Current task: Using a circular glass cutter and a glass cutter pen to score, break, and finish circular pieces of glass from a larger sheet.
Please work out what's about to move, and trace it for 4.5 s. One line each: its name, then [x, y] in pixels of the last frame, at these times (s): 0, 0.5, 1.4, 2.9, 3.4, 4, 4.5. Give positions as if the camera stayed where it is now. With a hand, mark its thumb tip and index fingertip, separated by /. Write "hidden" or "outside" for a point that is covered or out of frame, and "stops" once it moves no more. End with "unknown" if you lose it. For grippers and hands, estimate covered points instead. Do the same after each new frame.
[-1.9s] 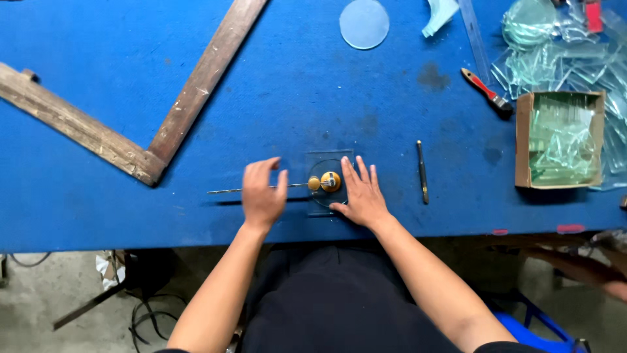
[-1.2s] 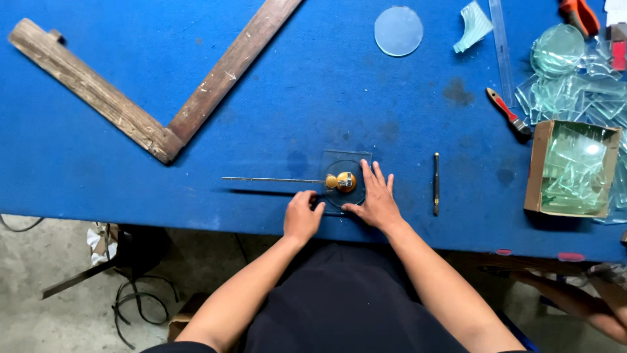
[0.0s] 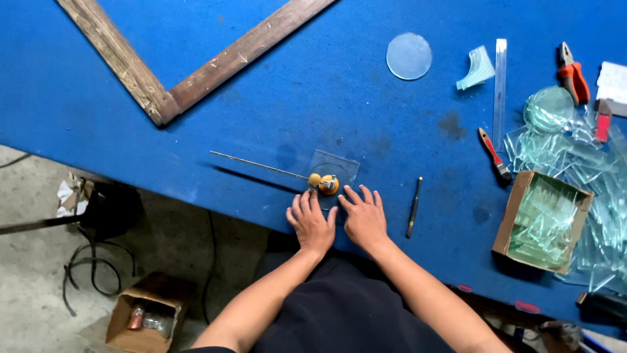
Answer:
circular glass cutter with orange suction cup and metal arm: [315, 180] [315, 180] [315, 180] [313, 182] [314, 181] [321, 171] [329, 167]
right hand: [353, 216]/[339, 199] [349, 213]/[339, 198] [304, 161]/[296, 163] [296, 172]/[296, 182] [299, 169]/[295, 176] [308, 160]/[303, 159] [324, 154]/[321, 150]

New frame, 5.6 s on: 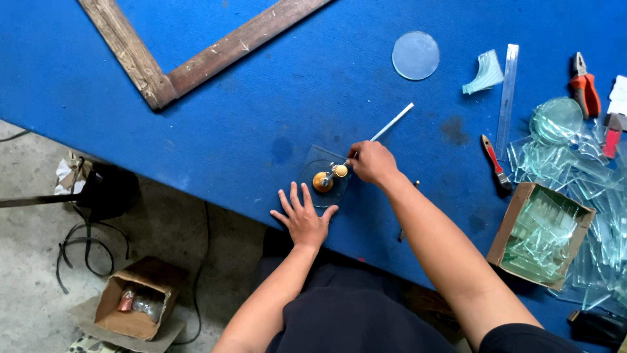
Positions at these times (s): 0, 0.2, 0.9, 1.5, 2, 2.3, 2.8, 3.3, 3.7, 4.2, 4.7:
circular glass cutter with orange suction cup and metal arm: [340, 171] [343, 174] [344, 185] [341, 193] [339, 194] [338, 195] [333, 200] stops
left hand: [338, 209]/[303, 186] [337, 210]/[303, 186] [335, 210]/[303, 186] [334, 211]/[303, 186] [334, 211]/[302, 186] [333, 211]/[302, 186] [330, 212]/[302, 186] [331, 212]/[302, 186] [332, 214]/[301, 186] [337, 231]/[332, 235] [352, 236]/[348, 237]
right hand: [350, 160]/[351, 159] [354, 165]/[356, 166] [356, 184]/[358, 186] [353, 197]/[354, 200] [350, 201]/[351, 204] [349, 203]/[350, 206] [339, 211]/[340, 214] [343, 206]/[344, 205] [340, 204]/[343, 173] stops

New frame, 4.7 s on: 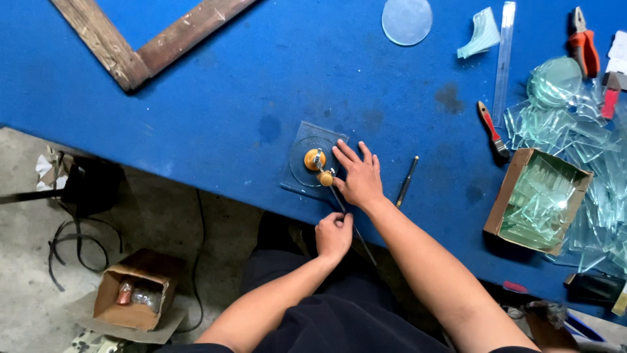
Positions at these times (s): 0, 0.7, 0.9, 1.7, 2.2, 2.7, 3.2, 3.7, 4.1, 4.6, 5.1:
circular glass cutter with orange suction cup and metal arm: [326, 179] [327, 180] [327, 180] [321, 183] [318, 183] [312, 182] [306, 178] [303, 176] [302, 175] [298, 170] [298, 166]
left hand: [351, 214]/[347, 216] [346, 213]/[350, 222] [345, 214]/[350, 225] [325, 220]/[328, 224] [313, 222]/[315, 224] [299, 220]/[300, 222] [284, 214]/[285, 216] [273, 207]/[273, 208] [268, 200]/[267, 202] [261, 187]/[258, 189] [257, 175]/[253, 175]

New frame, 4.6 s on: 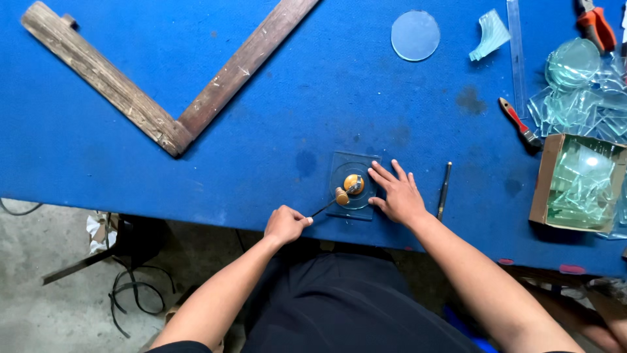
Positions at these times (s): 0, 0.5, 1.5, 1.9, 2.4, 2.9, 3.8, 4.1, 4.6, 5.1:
circular glass cutter with orange suction cup and metal arm: [341, 198] [340, 194] [340, 193] [340, 194] [341, 193] [343, 194] [343, 194] [342, 193] [341, 190] [341, 185]
left hand: [310, 221]/[307, 221] [305, 210]/[300, 210] [314, 199]/[314, 196] [319, 201]/[317, 203] [289, 215]/[292, 212] [281, 220]/[284, 217] [284, 218]/[285, 216] [282, 216]/[284, 214] [278, 202]/[281, 201] [277, 180]/[279, 181]
right hand: [371, 202]/[369, 171] [370, 201]/[369, 170] [349, 207]/[362, 160] stops

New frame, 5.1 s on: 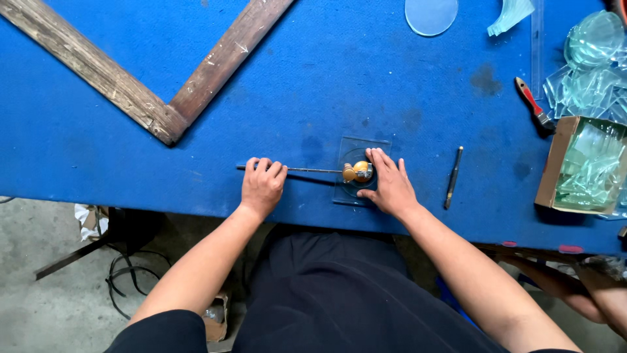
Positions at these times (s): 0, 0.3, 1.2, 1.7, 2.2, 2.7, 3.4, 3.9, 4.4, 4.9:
circular glass cutter with orange suction cup and metal arm: [348, 174] [348, 170] [349, 165] [350, 162] stops
left hand: [281, 170]/[283, 171] [283, 159]/[283, 162] [290, 134]/[291, 136] [296, 125]/[296, 128] [305, 114]/[303, 118] [315, 131]/[306, 112] [339, 148]/[338, 147] stops
right hand: [358, 196]/[369, 151] [359, 196]/[369, 150] [359, 195]/[370, 150] [360, 195]/[370, 150] [360, 195]/[371, 150] [359, 196]/[370, 150] [357, 160]/[373, 164] [355, 164]/[369, 169] [364, 170]/[363, 161] [363, 177]/[365, 166]

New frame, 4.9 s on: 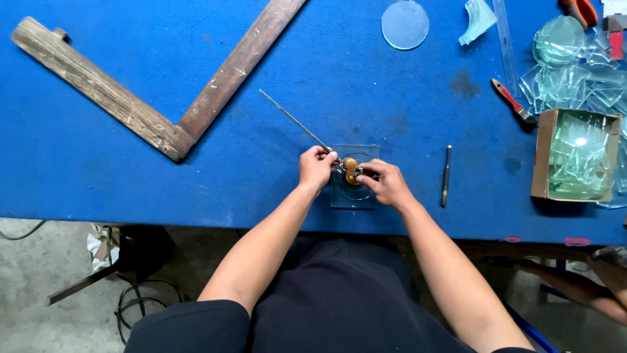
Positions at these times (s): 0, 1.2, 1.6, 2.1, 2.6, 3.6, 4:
circular glass cutter with orange suction cup and metal arm: [347, 164] [343, 170] [342, 172] [342, 155] [299, 112] [289, 110] [289, 110]
black glass cutter pen with brass tip: [446, 176] [446, 176] [446, 176] [446, 176] [446, 176] [439, 175] [398, 191]
left hand: [335, 153]/[332, 150] [331, 165]/[330, 163] [330, 171]/[331, 172] [324, 148]/[322, 146] [282, 112]/[277, 110] [339, 196]/[325, 186] [351, 195]/[333, 190]
right hand: [357, 177]/[358, 168] [355, 201]/[366, 178] [355, 201]/[367, 177] [355, 200]/[368, 178] [356, 200]/[368, 178] [436, 185]/[445, 176] [396, 202]/[396, 194]

